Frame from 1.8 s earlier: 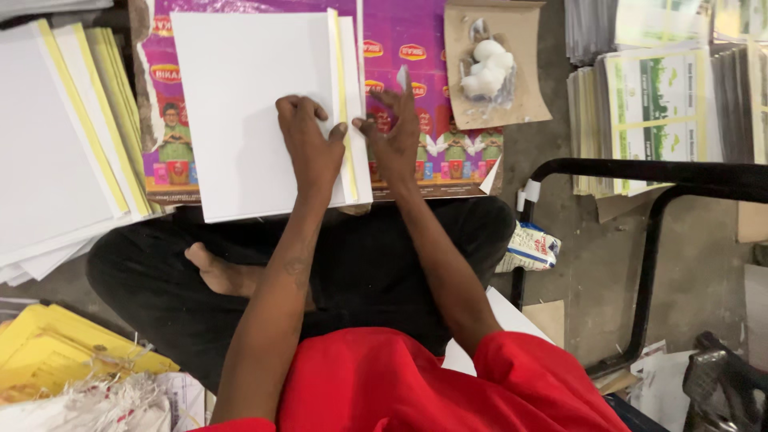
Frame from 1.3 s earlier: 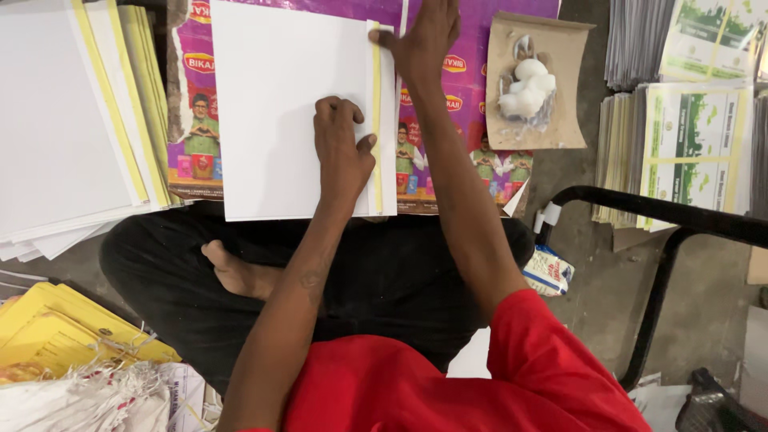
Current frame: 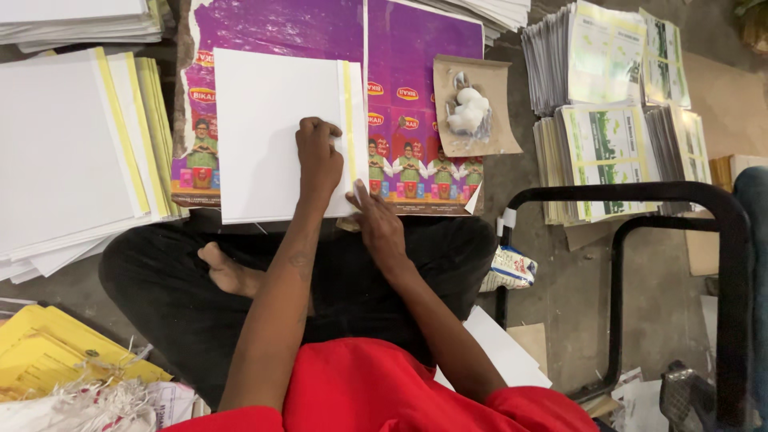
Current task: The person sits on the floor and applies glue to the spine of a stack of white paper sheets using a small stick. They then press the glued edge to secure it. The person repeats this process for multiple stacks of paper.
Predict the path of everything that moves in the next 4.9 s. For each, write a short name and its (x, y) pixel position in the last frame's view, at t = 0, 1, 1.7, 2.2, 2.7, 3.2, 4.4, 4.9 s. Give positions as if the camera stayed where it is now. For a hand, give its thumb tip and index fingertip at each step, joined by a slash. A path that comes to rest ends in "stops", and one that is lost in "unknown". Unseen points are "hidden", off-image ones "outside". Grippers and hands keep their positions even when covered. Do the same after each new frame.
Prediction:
white paper envelope with yellow strip: (288, 137) (143, 137) (69, 147) stops
left hand: (327, 147)/(337, 136) (78, 173)/(50, 164) (291, 149)/(292, 127) (331, 152)/(336, 134) (326, 152)/(335, 130) (327, 148)/(335, 131) (360, 151)/(331, 136) (359, 146)/(339, 147)
right hand: (355, 212)/(360, 182) (359, 191)/(391, 151) (390, 177)/(400, 145) (363, 86)/(355, 63) (373, 129)/(351, 108) (376, 232)/(359, 201) (379, 163)/(406, 123) (359, 165)/(398, 131)

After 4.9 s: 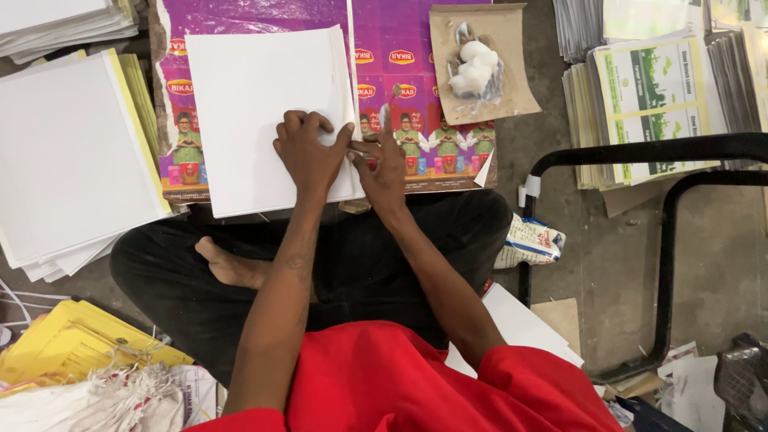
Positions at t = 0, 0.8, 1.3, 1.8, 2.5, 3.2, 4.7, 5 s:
white paper envelope with yellow strip: (275, 120) (279, 122) (278, 123) (277, 124) (287, 125) (278, 122) (95, 135) (72, 148)
left hand: (349, 132)/(327, 136) (340, 138)/(323, 124) (335, 140)/(328, 119) (334, 142)/(328, 124) (258, 164)/(204, 151) (251, 155)/(207, 158) (50, 194)/(17, 182) (119, 197)/(74, 175)
right hand: (350, 154)/(390, 111) (337, 91)/(389, 27) (334, 68)/outside (349, 193)/(386, 135) (365, 207)/(405, 168) (359, 195)/(386, 155) (374, 200)/(409, 147) (376, 205)/(408, 141)

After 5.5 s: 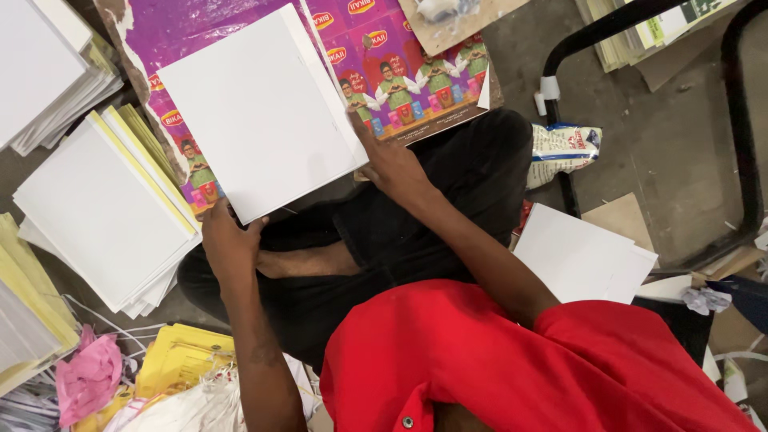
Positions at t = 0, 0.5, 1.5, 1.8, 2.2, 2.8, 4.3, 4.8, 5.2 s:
white paper envelope with yellow strip: (263, 114) (263, 114) (263, 114) (263, 114) (263, 114) (263, 114) (253, 125) (249, 120) (251, 130)
left hand: (266, 218)/(230, 201) (270, 225)/(225, 201) (284, 118)/(279, 94) (288, 126)/(278, 94) (283, 124)/(274, 93) (328, 100)/(282, 100) (312, 112)/(285, 95) (308, 112)/(291, 100) (309, 115)/(294, 103)
right hand: (361, 172)/(357, 109) (362, 171)/(358, 111) (304, 29)/(271, 0) (300, 48)/(277, 22) (344, 138)/(314, 110) (374, 183)/(374, 136) (286, 36)/outside (312, 94)/(306, 8) (341, 173)/(348, 108)

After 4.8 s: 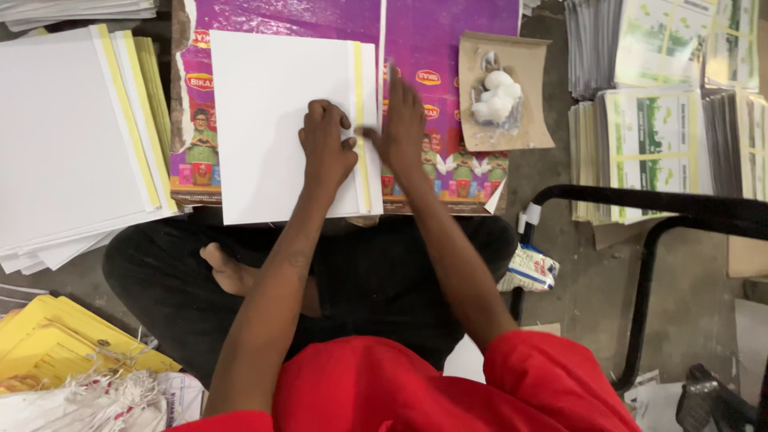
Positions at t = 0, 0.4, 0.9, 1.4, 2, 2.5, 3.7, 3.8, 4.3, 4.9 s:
white paper envelope with yellow strip: (292, 127) (292, 137) (299, 144) (298, 134) (293, 133) (299, 141) (294, 128) (288, 135) (102, 148) (96, 146)
left hand: (351, 146)/(345, 130) (348, 147)/(343, 132) (281, 167)/(212, 149) (281, 165)/(221, 139) (273, 160)/(215, 136) (274, 162)/(222, 141) (239, 153)/(224, 140) (234, 158)/(224, 146) (29, 184)/(17, 170) (208, 207)/(169, 163)
right hand: (359, 131)/(398, 66) (359, 213)/(400, 164) (380, 215)/(411, 177) (323, 177)/(347, 125) (313, 145)/(338, 94) (333, 224)/(362, 171) (360, 187)/(384, 147) (357, 190)/(382, 148) (386, 223)/(429, 175) (390, 220)/(413, 168)

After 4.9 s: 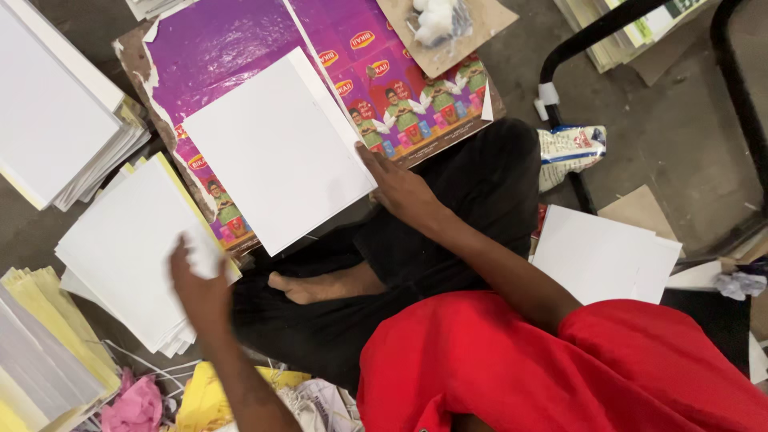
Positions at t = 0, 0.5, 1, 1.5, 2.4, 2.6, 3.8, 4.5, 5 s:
left hand: (230, 260)/(183, 242) (290, 246)/(246, 208) (285, 251)/(244, 215) (293, 257)/(238, 220) (250, 285)/(220, 293) (248, 288)/(221, 293) (301, 152)/(295, 136) (297, 155)/(284, 129) (350, 143)/(292, 132)
right hand: (374, 198)/(362, 142) (373, 193)/(359, 146) (371, 195)/(356, 154) (375, 202)/(372, 144) (472, 14)/(454, 8) (487, 26)/(471, 14) (327, 63)/(294, 60) (396, 180)/(350, 190) (408, 182)/(370, 171)

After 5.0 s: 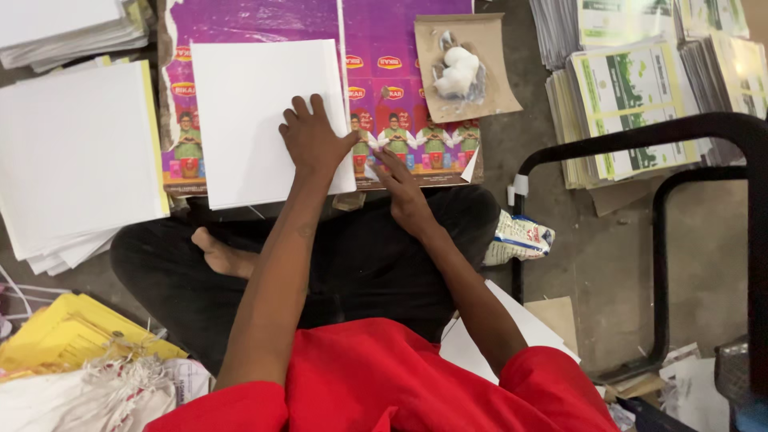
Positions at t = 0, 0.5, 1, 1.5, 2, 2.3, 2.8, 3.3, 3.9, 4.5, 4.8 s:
white paper envelope with yellow strip: (271, 122) (267, 118) (273, 122) (276, 121) (270, 115) (266, 118) (273, 118) (260, 116) (258, 118) (120, 135) (101, 126)
left hand: (359, 135)/(313, 103) (336, 131)/(321, 127) (334, 138)/(315, 121) (331, 136)/(320, 113) (331, 134)/(325, 115) (329, 138)/(323, 118) (257, 153)/(192, 142) (247, 146)/(200, 137) (236, 145)/(201, 138) (77, 174)/(55, 168) (224, 124)/(217, 102)
right hand: (396, 190)/(368, 163) (384, 170)/(391, 133) (341, 126)/(375, 72) (332, 48)/outside (338, 140)/(365, 73) (339, 191)/(373, 127) (349, 197)/(393, 145) (334, 146)/(361, 102) (331, 141)/(353, 98) (381, 158)/(403, 119) (386, 118)/(393, 90)

